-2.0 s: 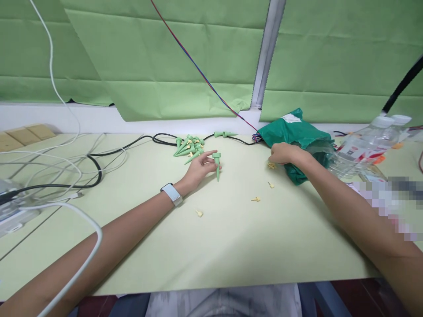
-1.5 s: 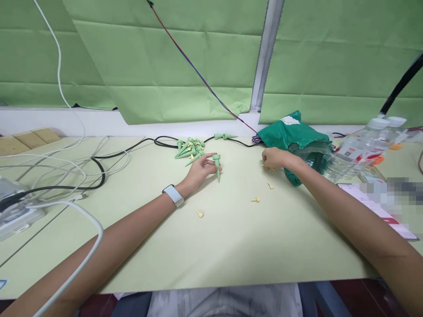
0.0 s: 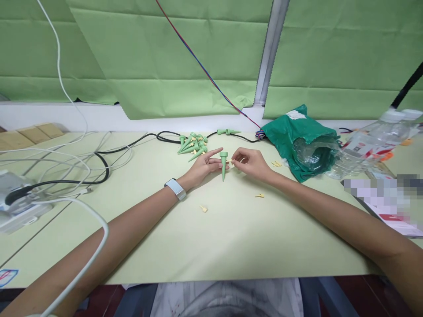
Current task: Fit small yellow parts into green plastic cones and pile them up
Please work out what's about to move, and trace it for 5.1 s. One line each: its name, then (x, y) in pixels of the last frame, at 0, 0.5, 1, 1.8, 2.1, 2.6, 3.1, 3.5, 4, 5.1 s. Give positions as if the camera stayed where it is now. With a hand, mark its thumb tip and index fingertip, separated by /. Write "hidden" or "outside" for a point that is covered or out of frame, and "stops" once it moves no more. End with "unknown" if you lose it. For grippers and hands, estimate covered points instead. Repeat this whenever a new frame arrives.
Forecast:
small yellow plastic part: (260, 195) (260, 195) (260, 195) (260, 195) (260, 195) (260, 195) (260, 195) (260, 195) (260, 195) (234, 163)
left hand: (225, 165)/(225, 149) (226, 166)/(227, 154) (226, 165)/(227, 154) (226, 164)/(228, 153) (226, 164)/(228, 162) (226, 166)/(229, 164) (227, 167)/(229, 163) (228, 167)/(230, 162) (223, 159)/(219, 161) (224, 161)/(221, 161)
right hand: (233, 161)/(233, 162) (231, 163)/(231, 164) (234, 163)/(231, 167) (231, 162)/(232, 163) (232, 164)/(232, 165) (230, 165)/(231, 167) (226, 166)/(232, 165) (226, 167)/(232, 166) (247, 169)/(253, 167) (235, 164)/(236, 163)

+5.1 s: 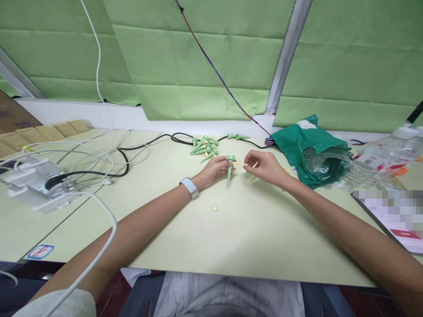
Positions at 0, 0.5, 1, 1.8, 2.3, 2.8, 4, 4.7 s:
left hand: (234, 163)/(232, 164) (235, 166)/(233, 165) (236, 167)/(234, 166) (235, 166)/(235, 165) (237, 170)/(237, 167) (239, 173)/(238, 168) stops
right hand: (245, 167)/(246, 166) (239, 167)/(243, 165) (241, 160)/(242, 163) (239, 165)/(243, 169) (239, 169)/(241, 171) (240, 170)/(240, 177) stops

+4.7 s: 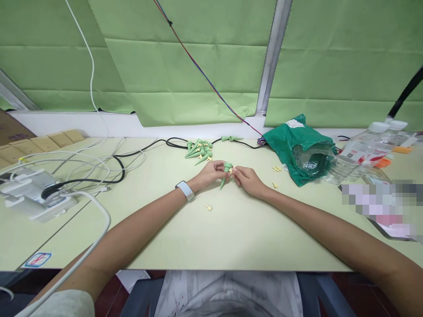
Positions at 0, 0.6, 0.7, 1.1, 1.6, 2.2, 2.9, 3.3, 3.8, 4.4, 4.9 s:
green plastic cone: (225, 173) (225, 172) (225, 172) (227, 169) (229, 170) (215, 152) (197, 148) (190, 146) (190, 146) hidden hidden
green plastic cone: (235, 139) (235, 139) (235, 139) (235, 139) (235, 139) (235, 139) (235, 139) (235, 139) (233, 138) (230, 141) (227, 166)
small yellow plastic pin: (231, 170) (231, 170) (231, 170) (232, 168) (234, 169) (221, 153) hidden hidden hidden hidden hidden
small yellow plastic part: (232, 172) (232, 172) (232, 172) (233, 172) (236, 170) (222, 155) hidden hidden hidden hidden hidden
left hand: (232, 175)/(231, 171) (232, 175)/(233, 170) (232, 175)/(233, 170) (231, 172)/(232, 168) (231, 173)/(230, 171) (219, 157)/(217, 156) unknown
right hand: (233, 168)/(235, 179) (233, 171)/(234, 180) (233, 170)/(234, 180) (233, 167)/(236, 172) (231, 171)/(235, 171) (232, 170)/(233, 164) (233, 173)/(231, 169) (234, 163)/(231, 161) (233, 144)/(231, 141) (241, 140)/(235, 139) (244, 168)/(234, 160)

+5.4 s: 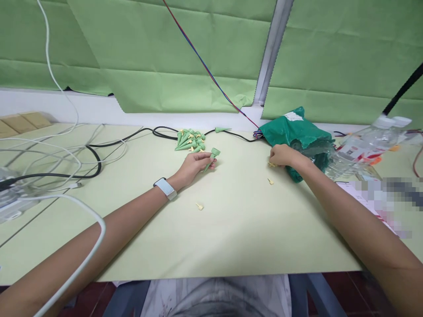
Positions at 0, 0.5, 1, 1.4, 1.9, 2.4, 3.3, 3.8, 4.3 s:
small yellow plastic pin: (270, 165) (271, 166) (243, 155) (218, 159) (221, 158) (218, 159) stops
left hand: (216, 161)/(216, 162) (216, 159)/(214, 158) (217, 160)/(214, 157) (216, 164)/(213, 161) (216, 165)/(210, 163) (218, 166)/(211, 164) (219, 170)/(212, 167) (218, 164)/(215, 163) (218, 166)/(216, 166)
right hand: (274, 164)/(272, 164) (277, 169)/(275, 168) (245, 158)/(244, 157) (216, 161)/(218, 161) (217, 160)/(222, 158) (219, 162)/(221, 163) (219, 163)/(222, 166) (219, 161)/(224, 161) (219, 164)/(225, 166)

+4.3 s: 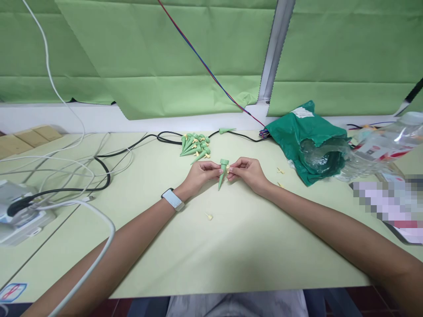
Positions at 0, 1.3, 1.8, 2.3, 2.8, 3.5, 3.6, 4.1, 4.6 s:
green plastic cone: (223, 171) (222, 168) (210, 162) (214, 165) stops
small yellow plastic pin: (228, 167) (226, 165) (215, 157) (220, 163) (222, 166) (224, 167) (223, 166) (222, 169) (222, 170)
small yellow plastic part: (210, 216) (210, 216) (211, 211) (234, 168) (233, 169) (234, 170) stops
left hand: (225, 171)/(223, 171) (223, 168)/(218, 167) (215, 164)/(210, 161) (220, 167)/(215, 164) (224, 170)/(216, 166) (226, 171)/(220, 171) stops
right hand: (227, 169)/(232, 170) (226, 166)/(233, 166) (216, 211)/(218, 211) (237, 170)/(238, 169) (236, 173)/(236, 172) (236, 174)/(237, 174) (236, 174)/(237, 174) (234, 175)/(235, 176) (234, 176)/(234, 176)

